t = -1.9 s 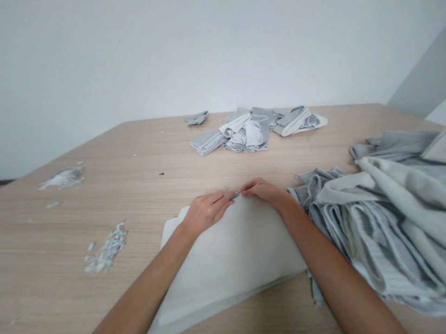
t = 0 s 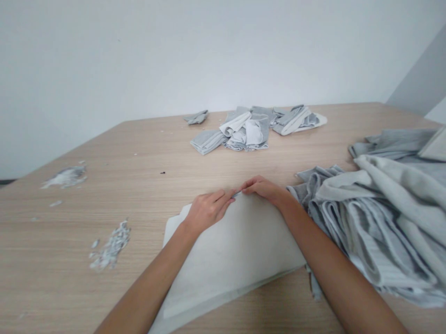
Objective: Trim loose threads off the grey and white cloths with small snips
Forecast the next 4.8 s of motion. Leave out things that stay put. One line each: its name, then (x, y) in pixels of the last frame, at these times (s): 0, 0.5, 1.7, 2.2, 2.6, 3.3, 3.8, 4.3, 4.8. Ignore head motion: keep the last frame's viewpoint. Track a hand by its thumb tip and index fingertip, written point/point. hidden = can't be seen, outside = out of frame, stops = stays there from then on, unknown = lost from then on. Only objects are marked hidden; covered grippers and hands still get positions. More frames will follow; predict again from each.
small purple thread snips: (233, 195) (234, 196) (235, 195) (235, 195) (235, 195) (233, 194) (216, 190) (218, 193) (230, 196)
left hand: (232, 203)/(236, 191) (232, 203)/(236, 191) (232, 203)/(235, 192) (232, 203)/(235, 192) (232, 203)/(234, 192) (231, 202)/(234, 192) (219, 194)/(220, 181) (223, 196)/(225, 185) (230, 203)/(234, 190)

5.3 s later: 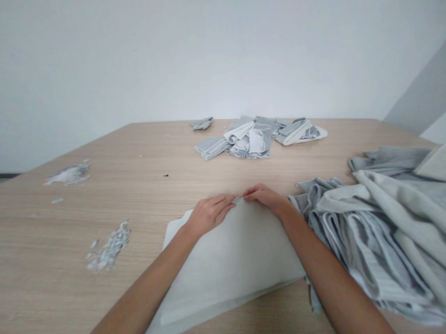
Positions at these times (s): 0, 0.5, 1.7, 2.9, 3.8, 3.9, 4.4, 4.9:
small purple thread snips: (234, 200) (235, 200) (237, 201) (220, 196) (228, 202) (229, 202) (240, 200) (246, 198)
left hand: (232, 208)/(237, 198) (232, 208)/(237, 197) (233, 209)/(237, 198) (224, 199)/(226, 191) (235, 205)/(238, 196) (236, 205)/(238, 195) (243, 204)/(246, 191) (242, 206)/(246, 193)
right hand: (246, 201)/(242, 202) (245, 201)/(243, 201) (245, 201)/(242, 201) (253, 197)/(248, 201) (250, 198)/(249, 198) (251, 198)/(249, 198) (252, 199)/(248, 197) (255, 198)/(248, 198)

